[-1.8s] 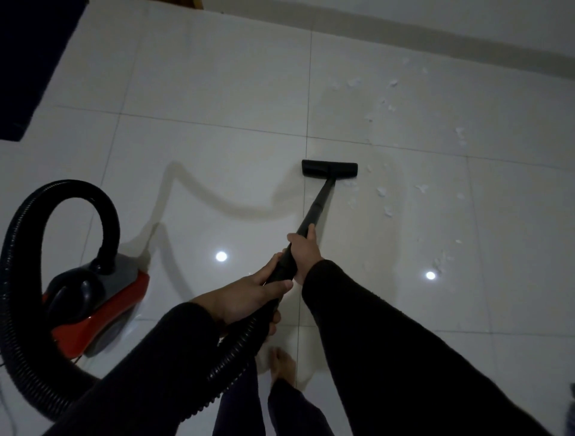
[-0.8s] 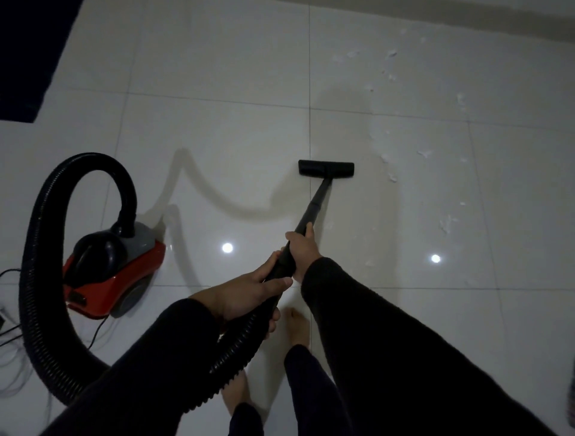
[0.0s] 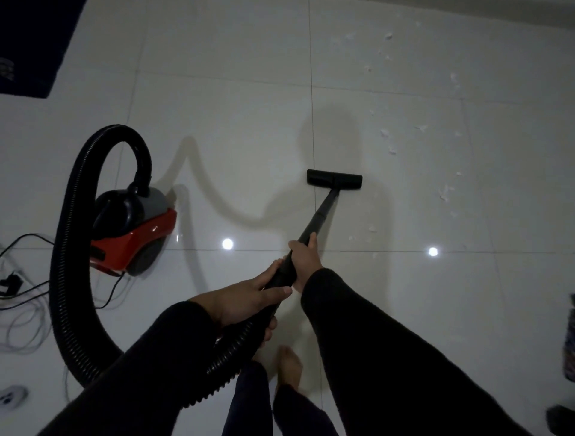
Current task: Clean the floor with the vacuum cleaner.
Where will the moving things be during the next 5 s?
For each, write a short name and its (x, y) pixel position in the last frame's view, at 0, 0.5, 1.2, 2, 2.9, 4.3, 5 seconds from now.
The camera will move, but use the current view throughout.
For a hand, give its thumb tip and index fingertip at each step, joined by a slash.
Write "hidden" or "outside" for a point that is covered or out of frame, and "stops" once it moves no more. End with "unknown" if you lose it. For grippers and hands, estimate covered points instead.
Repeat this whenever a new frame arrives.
black vacuum hose with wand and floor nozzle: (287, 271) (289, 310) (235, 365) (266, 405) (361, 313) (392, 153) (381, 116)
left hand: (293, 289)/(284, 252) (299, 342)/(288, 294) (223, 415)/(232, 352) outside/(265, 391) (382, 341)/(361, 296) (415, 147)/(391, 130) (402, 107)/(381, 93)
right hand: (288, 246)/(310, 233) (293, 280)/(315, 265) (250, 327)/(283, 310) (280, 365)/(312, 352) (358, 279)/(376, 268) (380, 135)/(393, 134) (371, 99)/(382, 99)

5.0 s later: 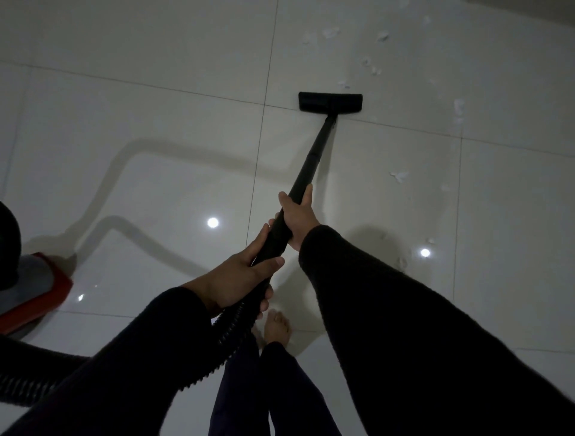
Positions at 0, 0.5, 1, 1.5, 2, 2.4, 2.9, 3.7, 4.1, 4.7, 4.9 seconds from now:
black vacuum hose with wand and floor nozzle: (277, 237) (262, 170) (242, 105) (277, 12) outside outside outside outside outside outside (326, 3)
left hand: (283, 259)/(268, 216) (263, 179)/(254, 139) (238, 101)/(232, 69) outside outside outside outside outside outside outside outside
right hand: (276, 197)/(305, 186) (265, 136)/(296, 131) (247, 76)/(279, 76) outside outside outside outside outside outside outside outside/(356, 1)

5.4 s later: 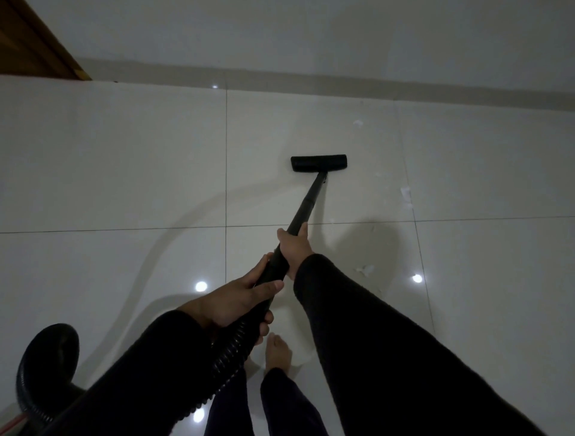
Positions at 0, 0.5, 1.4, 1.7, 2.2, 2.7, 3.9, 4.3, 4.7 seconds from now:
black vacuum hose with wand and floor nozzle: (277, 263) (283, 296) (265, 413) outside outside outside outside outside outside
left hand: (285, 282)/(274, 246) (293, 323)/(280, 279) outside/(263, 407) outside outside outside outside outside outside
right hand: (277, 232)/(303, 221) (283, 259)/(309, 246) (272, 360)/(306, 341) (287, 390)/(320, 367) outside/(354, 417) outside outside outside outside

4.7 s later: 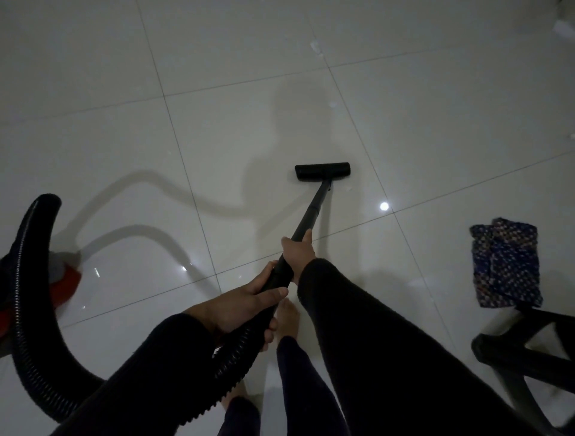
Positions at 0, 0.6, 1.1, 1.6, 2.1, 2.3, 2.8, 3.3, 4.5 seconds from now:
black vacuum hose with wand and floor nozzle: (281, 271) (275, 327) (312, 327) (344, 258) (341, 203) (330, 173) (301, 110) (298, 72) outside
left hand: (289, 291)/(276, 254) (276, 362)/(268, 310) (320, 357)/(307, 311) (363, 271)/(341, 241) (360, 205)/(337, 185) (345, 171)/(325, 155) (309, 94)/(294, 86) (304, 53)/(289, 50) outside
right hand: (283, 241)/(310, 228) (282, 293)/(315, 282) (319, 295)/(347, 288) (337, 230)/(358, 219) (333, 180)/(348, 172) (322, 154)/(338, 147) (297, 96)/(316, 94) (292, 61)/(310, 60) outside

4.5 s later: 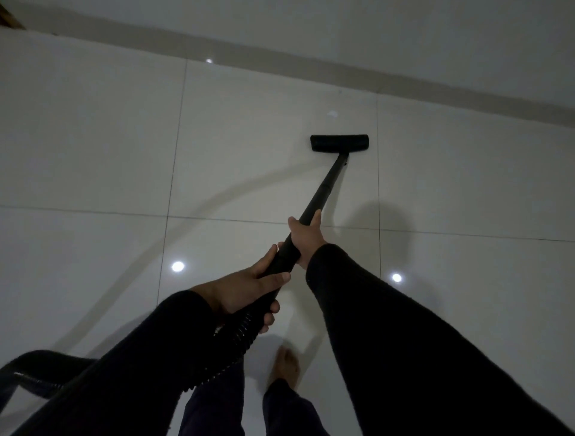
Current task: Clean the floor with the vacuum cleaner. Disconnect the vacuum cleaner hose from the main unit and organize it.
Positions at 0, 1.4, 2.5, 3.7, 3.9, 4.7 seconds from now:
black vacuum hose with wand and floor nozzle: (287, 255) (200, 173) outside outside outside outside
left hand: (290, 274)/(279, 238) (190, 167)/(187, 151) outside unknown
right hand: (288, 219)/(316, 209) (208, 142)/(239, 133) outside outside outside outside

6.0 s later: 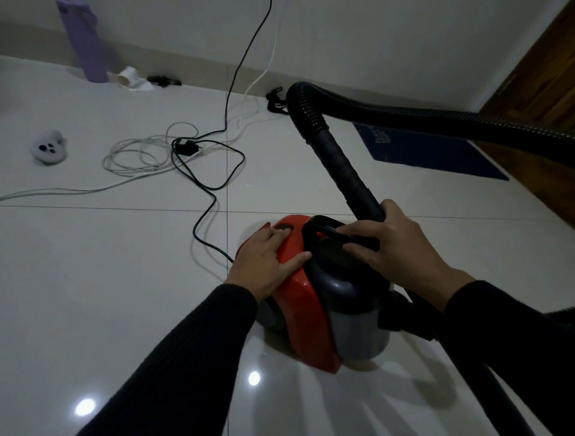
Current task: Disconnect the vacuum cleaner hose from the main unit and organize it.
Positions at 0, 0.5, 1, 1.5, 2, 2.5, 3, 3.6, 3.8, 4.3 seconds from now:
black vacuum hose with wand and floor nozzle: (341, 171) (343, 172) (353, 181) (384, 170) outside outside outside outside (376, 20) (368, 55)
red and grey vacuum cleaner main unit: (319, 286) (319, 286) (319, 286) (324, 282) (406, 257) (409, 17) (404, 24) (365, 61) (359, 75) (357, 105)
left hand: (308, 250)/(289, 223) (312, 253)/(286, 225) (357, 238)/(331, 204) (363, 242)/(306, 221) (453, 134)/(400, 160) outside outside (390, 27)/(368, 28) (385, 47)/(365, 47) (376, 78)/(358, 80)
right hand: (344, 245)/(336, 225) (344, 245)/(333, 215) (361, 239)/(375, 178) (390, 230)/(406, 173) (567, 5)/outside outside outside (400, 12)/outside (394, 37)/(383, 16) (386, 71)/(376, 53)

